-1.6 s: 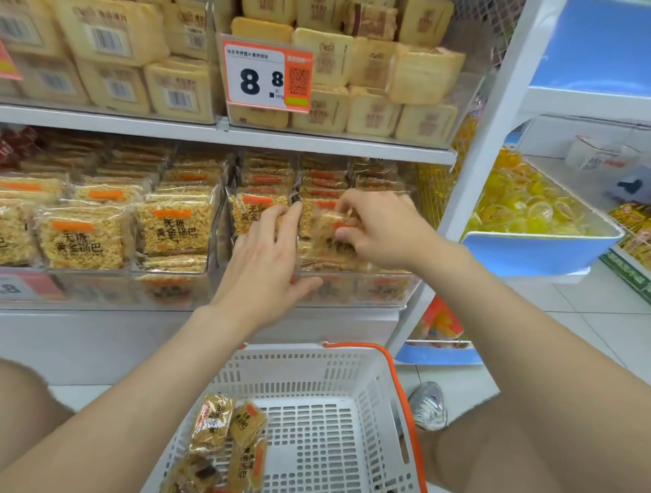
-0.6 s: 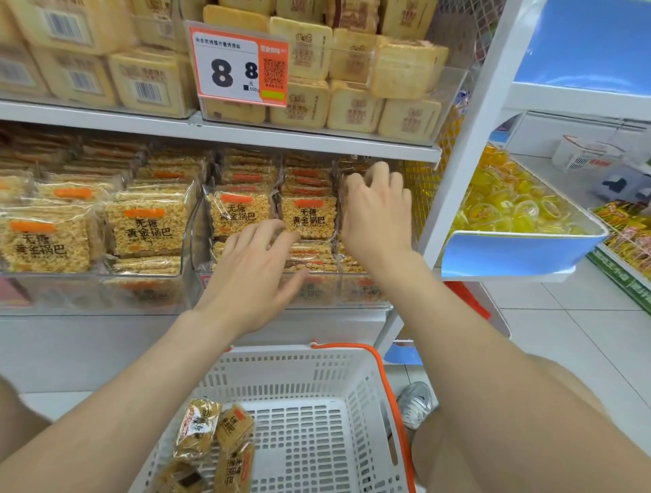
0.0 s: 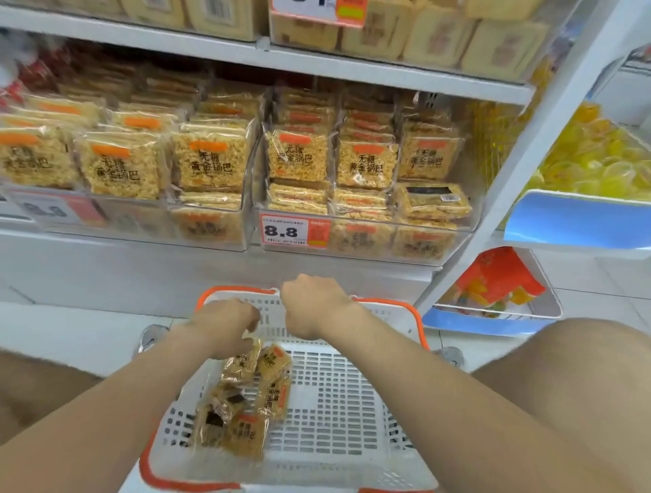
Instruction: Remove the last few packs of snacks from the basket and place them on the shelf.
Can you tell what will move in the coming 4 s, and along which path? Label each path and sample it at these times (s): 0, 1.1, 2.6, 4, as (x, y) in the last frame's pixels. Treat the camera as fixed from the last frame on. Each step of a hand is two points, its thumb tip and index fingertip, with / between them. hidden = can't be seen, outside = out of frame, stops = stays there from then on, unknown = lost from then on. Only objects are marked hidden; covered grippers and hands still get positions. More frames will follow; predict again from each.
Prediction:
rice cracker pack with orange label: (432, 199) (432, 199) (432, 199) (396, 191)
rice cracker pack with orange label: (228, 399) (263, 364) (297, 175) (293, 146)
left hand: (252, 338)/(253, 328) (261, 345)/(255, 348) (313, 153)/(316, 140) (317, 183)/(334, 162)
right hand: (297, 306)/(296, 305) (309, 331)/(300, 338) (315, 171)/(326, 143) (413, 193)/(395, 174)

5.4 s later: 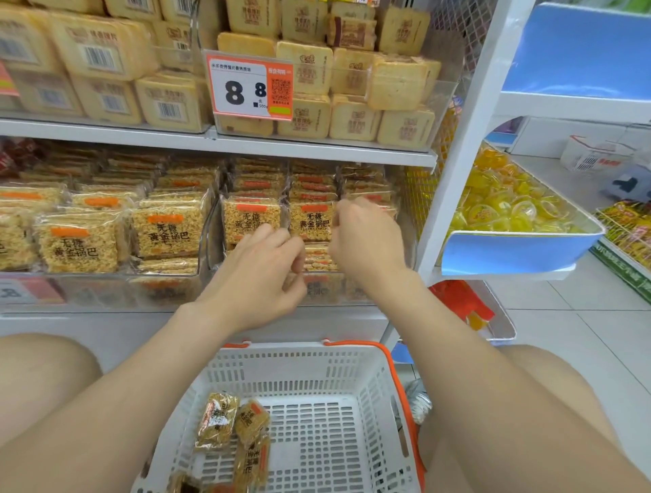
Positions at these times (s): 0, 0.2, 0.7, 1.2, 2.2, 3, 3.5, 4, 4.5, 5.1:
rice cracker pack with orange label: (184, 484) (184, 484) (184, 484) outside (217, 363) (305, 225) (304, 222) (313, 224) stops
rice cracker pack with orange label: (217, 420) (217, 420) (217, 420) (217, 420) (217, 420) (217, 420) (217, 420) (217, 420) (211, 407) (246, 411)
left hand: (301, 278)/(295, 275) (281, 351)/(267, 349) (194, 490)/(203, 480) outside/(194, 465) (208, 313)/(225, 347) (276, 272)/(267, 237) (261, 273)/(259, 239) (228, 382)/(223, 395) (222, 436)/(237, 409) (240, 400)/(239, 382)
right hand: (346, 229)/(340, 223) (294, 293)/(298, 295) (268, 420)/(262, 425) (274, 422)/(267, 432) (226, 338)/(238, 342) (328, 216)/(320, 198) (327, 237)/(315, 219) (267, 367)/(266, 369) (280, 385)/(274, 391) (295, 372)/(285, 371)

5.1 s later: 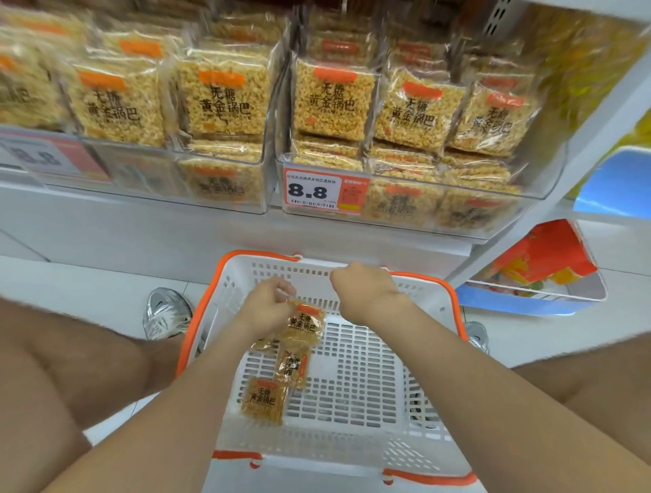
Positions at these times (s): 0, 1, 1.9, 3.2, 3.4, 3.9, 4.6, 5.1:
rice cracker pack with orange label: (302, 323) (525, 106) (497, 120) (504, 129) stops
rice cracker pack with orange label: (264, 398) (264, 398) (264, 398) (264, 398) (277, 399) (287, 388) (339, 271) (358, 99)
left hand: (292, 310)/(292, 292) (399, 150)/(413, 120) (441, 179)/(430, 128) (285, 362)/(282, 364) (274, 403)/(284, 392) (288, 374)/(297, 376) (367, 222)/(344, 218) (342, 153)/(352, 62)
right hand: (356, 293)/(345, 290) (505, 114)/(505, 81) (530, 119)/(515, 87) (352, 329)/(348, 337) (343, 327)/(335, 331) (346, 324)/(339, 331) (343, 254)/(360, 245) (373, 84)/(382, 50)

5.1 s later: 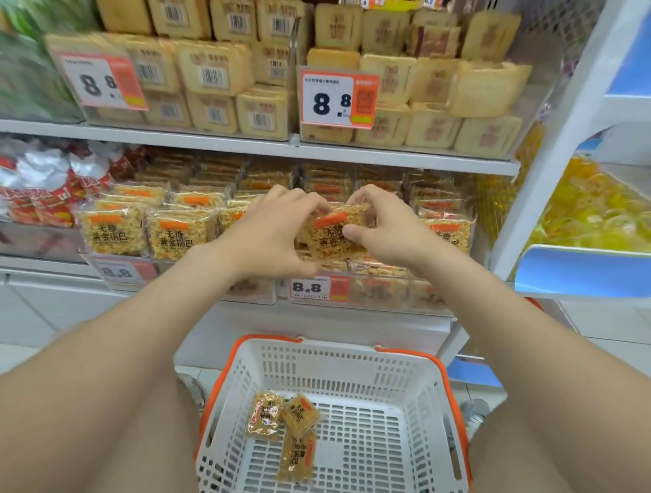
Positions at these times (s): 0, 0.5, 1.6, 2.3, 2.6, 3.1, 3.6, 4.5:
rice cracker pack with orange label: (334, 233) (327, 233) (319, 237) stops
rice cracker pack with orange label: (300, 415) (300, 415) (300, 415) (300, 415) (296, 406) (322, 387) (347, 364) (384, 264)
left hand: (325, 267)/(329, 212) (294, 248)/(318, 202) (307, 338)/(311, 343) (292, 451)/(316, 430) (280, 447)/(307, 415) (303, 393)/(309, 388) (356, 404)/(350, 390) (335, 309)/(340, 231)
right hand: (343, 224)/(347, 203) (339, 228)/(355, 211) (334, 310)/(325, 310) (338, 401)/(330, 390) (339, 390)/(333, 384) (361, 391)/(357, 404) (356, 378)/(346, 353) (401, 256)/(399, 235)

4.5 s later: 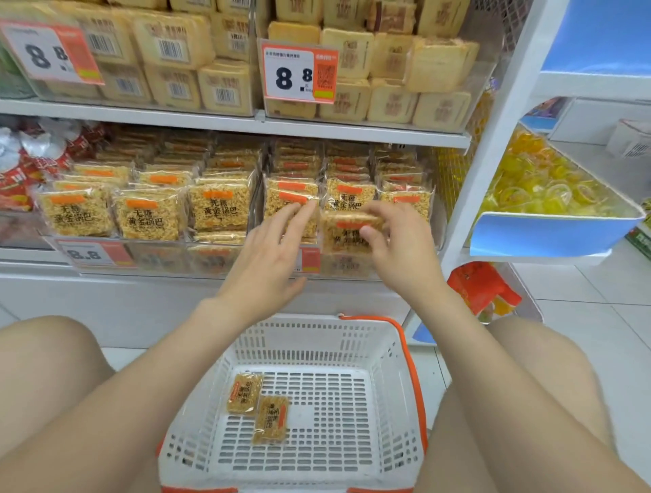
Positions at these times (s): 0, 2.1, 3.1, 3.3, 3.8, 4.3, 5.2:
rice cracker pack with orange label: (350, 233) (347, 214) stops
rice cracker pack with orange label: (271, 419) (275, 416) (331, 344) (334, 320) (351, 256) (402, 208) (425, 244)
left hand: (306, 277)/(308, 203) (259, 422)/(288, 403) (318, 329)/(321, 323) (319, 299)/(325, 297) (327, 253)/(326, 241) (340, 266)/(346, 222) (294, 289)/(302, 282)
right hand: (366, 225)/(364, 206) (305, 334)/(302, 335) (350, 320)/(340, 317) (356, 295)/(345, 298) (362, 241)/(347, 230) (431, 209)/(412, 183) (389, 245)/(373, 210)

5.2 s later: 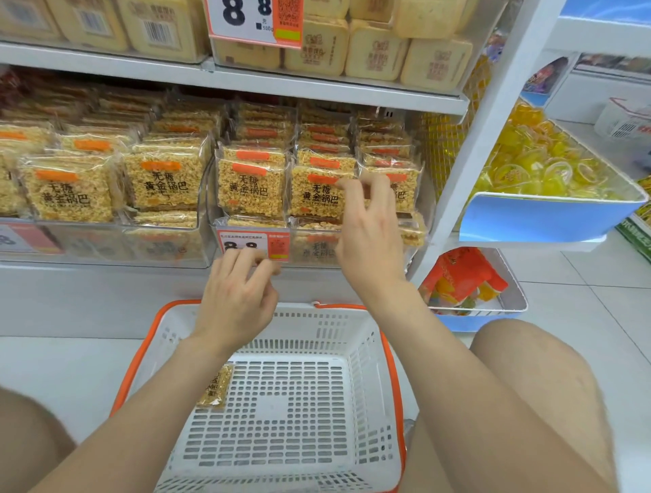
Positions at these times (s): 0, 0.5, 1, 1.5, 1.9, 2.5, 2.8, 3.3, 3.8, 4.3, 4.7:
rice cracker pack with orange label: (409, 230) (371, 190) (368, 197) (393, 200) stops
rice cracker pack with orange label: (216, 385) (216, 385) (216, 385) (216, 385) (216, 385) (205, 366) (210, 372) (244, 372) (232, 313) (215, 176) (199, 181)
left hand: (259, 281)/(268, 273) (309, 269)/(323, 234) (310, 274)/(314, 210) (276, 252)/(292, 238) (232, 337)/(240, 344) (212, 407)/(228, 368) (211, 416)/(220, 386) (246, 374)/(245, 369) (259, 290)/(266, 276) (200, 212)/(189, 173) (215, 211)/(204, 168)
right hand: (369, 230)/(350, 188) (395, 217)/(381, 169) (386, 203)/(378, 177) (356, 228)/(344, 215) (286, 305)/(285, 305) (272, 327)/(261, 324) (274, 331)/(264, 331) (290, 316)/(270, 313) (277, 288)/(273, 266) (291, 186)/(286, 153) (274, 193)/(260, 166)

